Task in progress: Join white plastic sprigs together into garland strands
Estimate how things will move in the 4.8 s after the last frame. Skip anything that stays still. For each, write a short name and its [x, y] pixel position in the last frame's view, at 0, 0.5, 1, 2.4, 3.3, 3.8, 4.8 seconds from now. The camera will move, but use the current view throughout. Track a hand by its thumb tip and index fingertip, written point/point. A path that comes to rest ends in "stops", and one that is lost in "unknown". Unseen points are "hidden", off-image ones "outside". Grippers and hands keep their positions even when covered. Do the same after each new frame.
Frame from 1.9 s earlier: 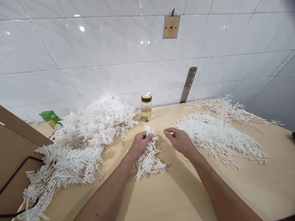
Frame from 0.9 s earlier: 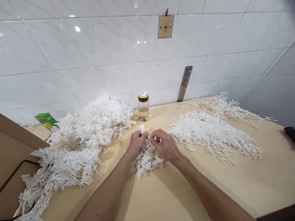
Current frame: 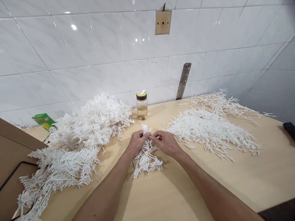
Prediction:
white plastic sprig strand: [146, 157] [145, 156] [142, 160] [147, 161] [149, 160] [145, 160] [141, 162]
left hand: [152, 133]/[148, 139] [153, 135]/[150, 140] [159, 142]/[150, 147] [156, 134]/[152, 137] [151, 130]/[148, 134] [157, 138]/[151, 143] [155, 141]/[151, 144]
right hand: [153, 137]/[153, 140] [161, 131]/[161, 133] [155, 134]/[156, 137] [157, 129]/[160, 133] [151, 137]/[154, 139] [156, 131]/[153, 133] [155, 139]/[156, 138]

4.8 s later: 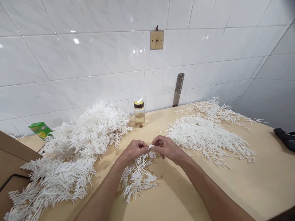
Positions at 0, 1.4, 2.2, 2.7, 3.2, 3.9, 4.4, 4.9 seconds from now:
right hand: [152, 147]/[154, 147] [177, 135]/[174, 133] [153, 149]/[155, 152] [168, 140]/[165, 140] [154, 149]/[153, 153] [172, 137]/[169, 138] [154, 148]/[154, 151] [154, 147]/[154, 149]

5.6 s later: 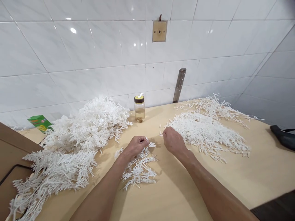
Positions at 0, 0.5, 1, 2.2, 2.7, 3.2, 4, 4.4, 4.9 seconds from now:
white plastic sprig strand: [140, 166] [140, 165] [140, 165] [143, 165] [144, 166] [143, 163] [143, 163] [143, 163] [142, 160]
left hand: [152, 141]/[145, 146] [152, 140]/[145, 145] [151, 140]/[146, 145] [148, 139]/[145, 144] [147, 141]/[145, 145] [147, 137]/[144, 143] [150, 139]/[147, 142] [149, 138]/[146, 143] [144, 133]/[144, 140]
right hand: [167, 134]/[164, 135] [153, 141]/[154, 145] [153, 140]/[154, 145] [151, 140]/[151, 144] [153, 142]/[153, 146] [154, 135]/[155, 138] [153, 136]/[151, 135] [151, 140]/[152, 143] [158, 135]/[158, 136]

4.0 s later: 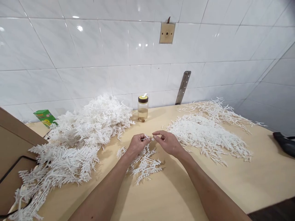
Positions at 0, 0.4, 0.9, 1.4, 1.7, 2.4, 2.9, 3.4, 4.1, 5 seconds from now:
white plastic sprig strand: [145, 162] [144, 162] [144, 159] [144, 160] [145, 162] [146, 155] [142, 158] [143, 158] [139, 159] [141, 160]
left hand: [153, 138]/[149, 142] [151, 138]/[148, 143] [148, 132]/[146, 140] [151, 134]/[150, 139] [154, 137]/[152, 140] [151, 136]/[146, 138] stops
right hand: [156, 136]/[153, 135] [153, 140]/[154, 143] [161, 135]/[160, 137] [155, 135]/[153, 137] [154, 135]/[155, 139] [155, 133]/[155, 138] [154, 135]/[154, 140] [154, 135]/[155, 137] [153, 138]/[153, 139] [152, 137]/[153, 139]

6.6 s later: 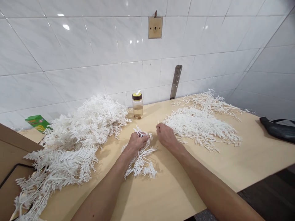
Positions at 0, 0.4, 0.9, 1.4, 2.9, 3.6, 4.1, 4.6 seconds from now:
left hand: [152, 135]/[146, 138] [149, 132]/[144, 136] [150, 133]/[145, 138] [149, 132]/[146, 137] [149, 134]/[144, 139] [149, 134]/[146, 135] [149, 133]/[146, 136] [146, 134]/[146, 135]
right hand: [159, 129]/[156, 131] [154, 131]/[152, 131] [152, 132]/[151, 134] [166, 125]/[164, 125] [157, 133]/[156, 135] [149, 135]/[150, 139] stops

